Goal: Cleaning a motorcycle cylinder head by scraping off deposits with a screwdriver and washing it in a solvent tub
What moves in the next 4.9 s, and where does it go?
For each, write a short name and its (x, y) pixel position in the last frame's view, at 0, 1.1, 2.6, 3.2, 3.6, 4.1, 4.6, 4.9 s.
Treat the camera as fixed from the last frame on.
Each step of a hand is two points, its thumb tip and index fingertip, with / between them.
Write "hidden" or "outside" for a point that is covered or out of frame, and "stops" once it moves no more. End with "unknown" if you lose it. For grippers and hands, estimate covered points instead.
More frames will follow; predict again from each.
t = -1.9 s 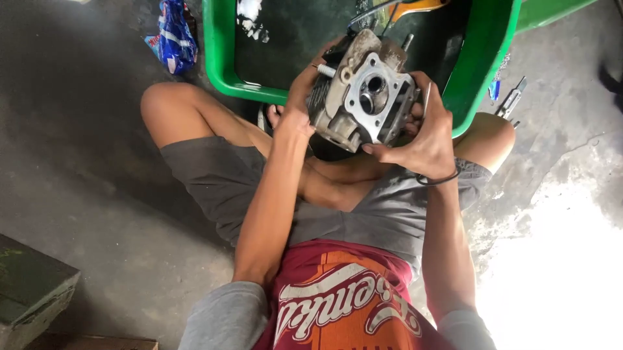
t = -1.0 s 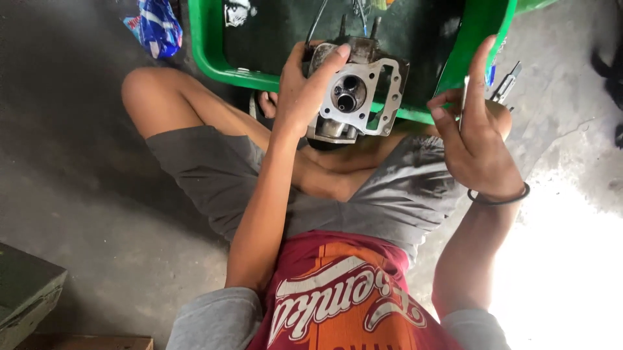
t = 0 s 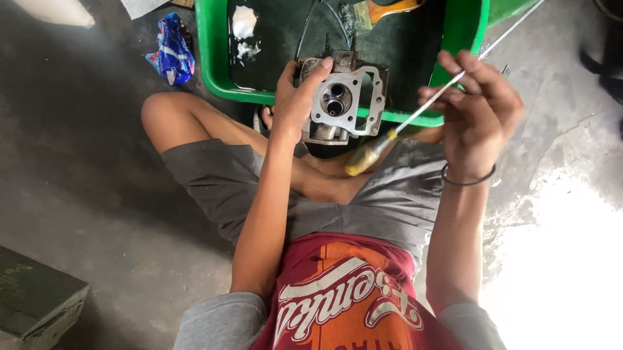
long screwdriver with black and yellow handle: (438, 95) (503, 191) (475, 133) (463, 112) (457, 102) (455, 108) (448, 114) (448, 119)
right hand: (452, 94)/(457, 58) (470, 158)/(457, 152) (417, 110)/(423, 107) (401, 99)/(422, 112) (394, 92)/(419, 106) (392, 97)/(421, 111) (389, 97)/(419, 114) (390, 103)/(415, 118)

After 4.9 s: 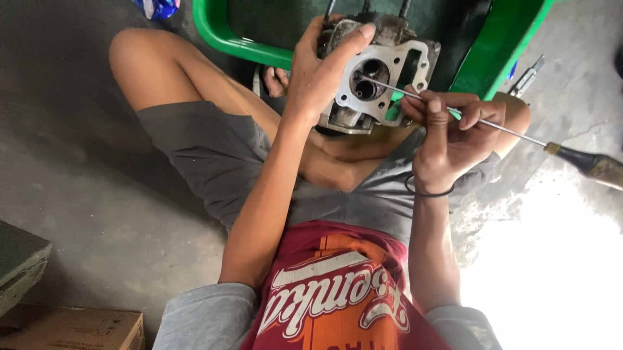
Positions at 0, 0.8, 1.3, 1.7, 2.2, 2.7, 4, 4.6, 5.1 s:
long screwdriver with black and yellow handle: (508, 131) (527, 94) (530, 75) (532, 65) (533, 66) (530, 64) (527, 123) (531, 123) (522, 131)
left hand: (363, 37)/(352, 32) (363, 37)/(350, 31) (361, 35)/(349, 33) (361, 36)/(349, 30) (363, 38)/(351, 36) (362, 35)/(351, 31) (353, 37)/(335, 33) stops
right hand: (437, 97)/(464, 122) (446, 77)/(479, 97) (443, 65)/(474, 86) (444, 61)/(479, 79) (445, 62)/(482, 79) (442, 62)/(473, 74) (446, 92)/(475, 113) (455, 91)/(484, 111) (453, 95)/(480, 118)

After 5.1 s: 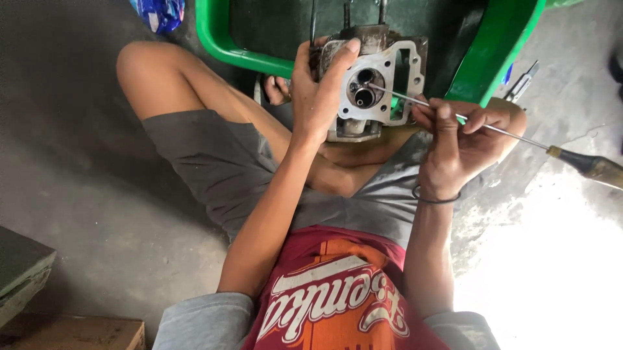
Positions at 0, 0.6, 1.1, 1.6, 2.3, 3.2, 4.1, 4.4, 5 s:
long screwdriver with black and yellow handle: (513, 136) (514, 142) (542, 108) (549, 84) (547, 87) (521, 145) (430, 228) (424, 227) (435, 222)
left hand: (349, 48)/(335, 48) (348, 50)/(334, 49) (347, 52)/(333, 49) (345, 51)/(332, 49) (346, 49)/(332, 47) (348, 47)/(332, 44) (348, 46)/(334, 45) (350, 47)/(336, 47) (347, 53)/(322, 49)
right hand: (446, 102)/(472, 124) (439, 105)/(463, 128) (442, 89)/(470, 107) (454, 73)/(483, 89) (444, 74)/(472, 91) (429, 102)/(446, 128) (400, 155)/(405, 173) (397, 152)/(399, 178) (403, 146)/(401, 180)

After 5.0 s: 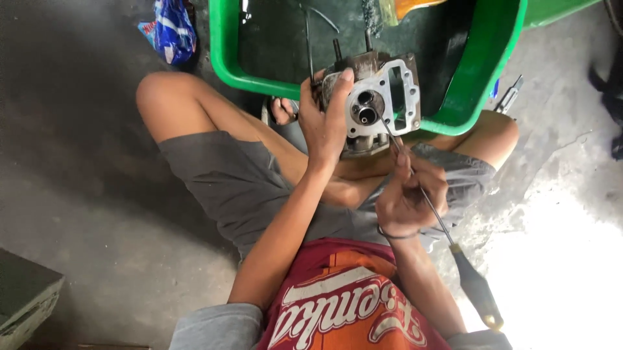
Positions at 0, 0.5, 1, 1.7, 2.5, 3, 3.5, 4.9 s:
long screwdriver with black and yellow handle: (441, 224) (498, 183) (525, 129) (524, 120) (516, 121) (498, 125) (496, 132) (504, 143)
right hand: (406, 155)/(407, 186) (432, 136)/(445, 160) (436, 109)/(458, 126) (437, 105)/(460, 119) (437, 107)/(459, 118) (428, 110)/(450, 123) (430, 111)/(450, 126) (432, 118)/(450, 135)

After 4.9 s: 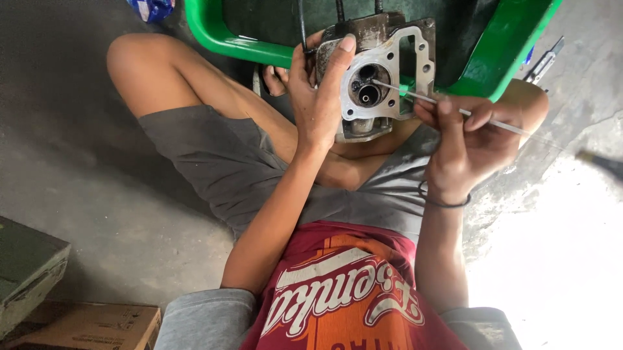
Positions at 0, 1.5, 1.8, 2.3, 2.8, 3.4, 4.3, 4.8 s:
long screwdriver with black and yellow handle: (531, 136) (439, 176) (440, 177) (413, 163) (436, 169) (443, 173) (432, 177) (423, 159)
right hand: (446, 99)/(465, 122) (440, 169)/(413, 136) (439, 173)/(410, 132) (417, 160)/(395, 116) (433, 173)/(410, 133) (433, 169)/(410, 128) (429, 175)/(404, 134) (426, 160)/(404, 128)

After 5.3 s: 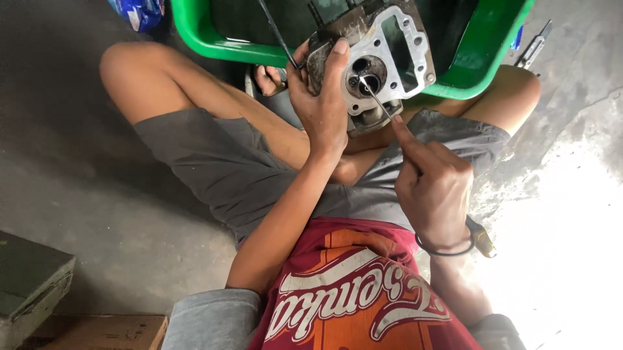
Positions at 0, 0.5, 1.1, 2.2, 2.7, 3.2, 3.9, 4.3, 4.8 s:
long screwdriver with black and yellow handle: (427, 166) (438, 158) (437, 160) (468, 138) (460, 155) (449, 154) (483, 144) (532, 114) (532, 114)
right hand: (426, 158)/(395, 122) (430, 153)/(400, 112) (425, 155)/(398, 115) (450, 128)/(423, 108) (429, 131)/(402, 104) (430, 135)/(398, 108) (465, 123)/(428, 109) (441, 90)/(429, 92) (446, 90)/(428, 89)

